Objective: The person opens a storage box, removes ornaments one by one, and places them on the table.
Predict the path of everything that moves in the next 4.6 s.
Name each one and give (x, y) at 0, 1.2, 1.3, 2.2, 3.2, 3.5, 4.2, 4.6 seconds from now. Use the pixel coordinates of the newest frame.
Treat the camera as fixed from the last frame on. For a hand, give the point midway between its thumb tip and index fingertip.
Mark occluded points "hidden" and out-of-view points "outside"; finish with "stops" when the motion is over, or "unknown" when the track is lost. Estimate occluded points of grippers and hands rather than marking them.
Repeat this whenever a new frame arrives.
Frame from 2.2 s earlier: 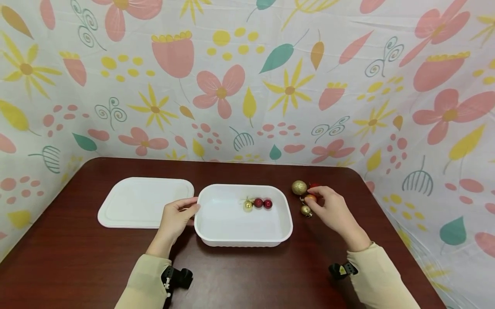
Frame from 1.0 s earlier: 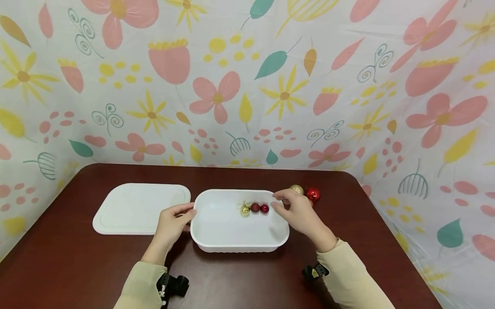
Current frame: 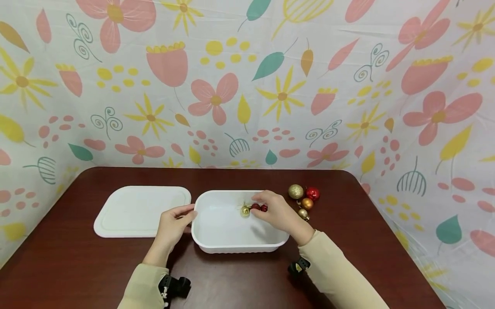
small shiny gold ball ornament: (245, 211) (244, 210) (244, 210) (245, 211) (252, 209) (255, 207) (269, 203) (278, 200)
right hand: (259, 206) (250, 210) (249, 211) (252, 212) (259, 210) (263, 208) (276, 204) (285, 203)

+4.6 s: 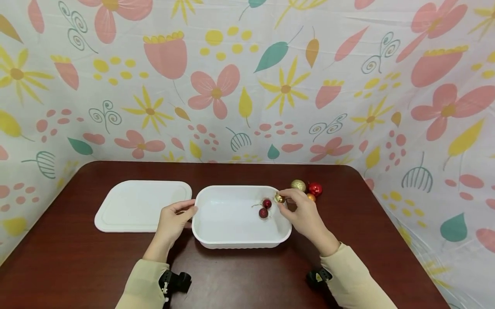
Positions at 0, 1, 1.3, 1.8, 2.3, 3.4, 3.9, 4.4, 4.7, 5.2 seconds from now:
small shiny gold ball ornament: (280, 197) (296, 195) (303, 196) (313, 197) (317, 199) (319, 205) (315, 209) (313, 208) (312, 209) hidden
right hand: (287, 200) (305, 196) (312, 197) (322, 198) (326, 200) (328, 203) (325, 209) (322, 207) (322, 203) (315, 197)

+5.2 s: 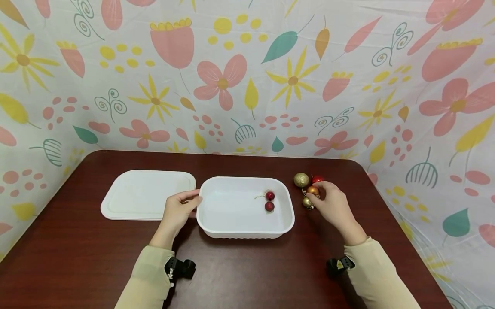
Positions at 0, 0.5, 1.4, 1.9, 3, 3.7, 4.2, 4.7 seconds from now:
right hand: (319, 191) (310, 188) (289, 193) (281, 199) (275, 209) stops

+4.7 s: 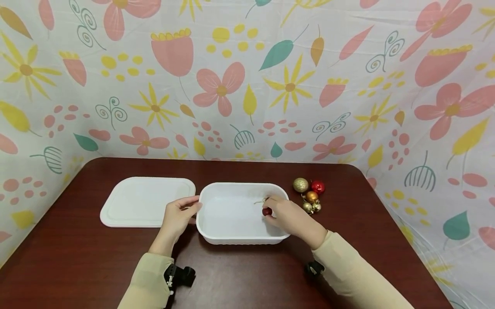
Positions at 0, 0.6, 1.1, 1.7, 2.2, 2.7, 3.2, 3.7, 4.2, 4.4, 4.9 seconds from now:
small dark red glitter ball ornament: (267, 211) (274, 201) (289, 196) (305, 195) (315, 195) (323, 196) (324, 197) (325, 199) stops
right hand: (274, 214) (280, 202) (296, 198) (312, 196) (323, 196) (331, 197) (333, 198) stops

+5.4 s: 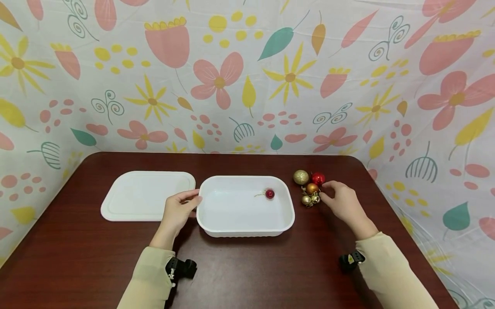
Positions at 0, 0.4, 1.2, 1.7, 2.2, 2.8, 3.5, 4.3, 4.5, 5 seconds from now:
small shiny red ball ornament: (270, 194) (270, 194) (270, 194) (270, 194) (268, 196) (265, 198) (272, 194) (294, 193) (301, 194) (318, 199)
right hand: (330, 189) (316, 187) (288, 191) (274, 196) (274, 197) (274, 199) (278, 195) (301, 192) (308, 195) (326, 202)

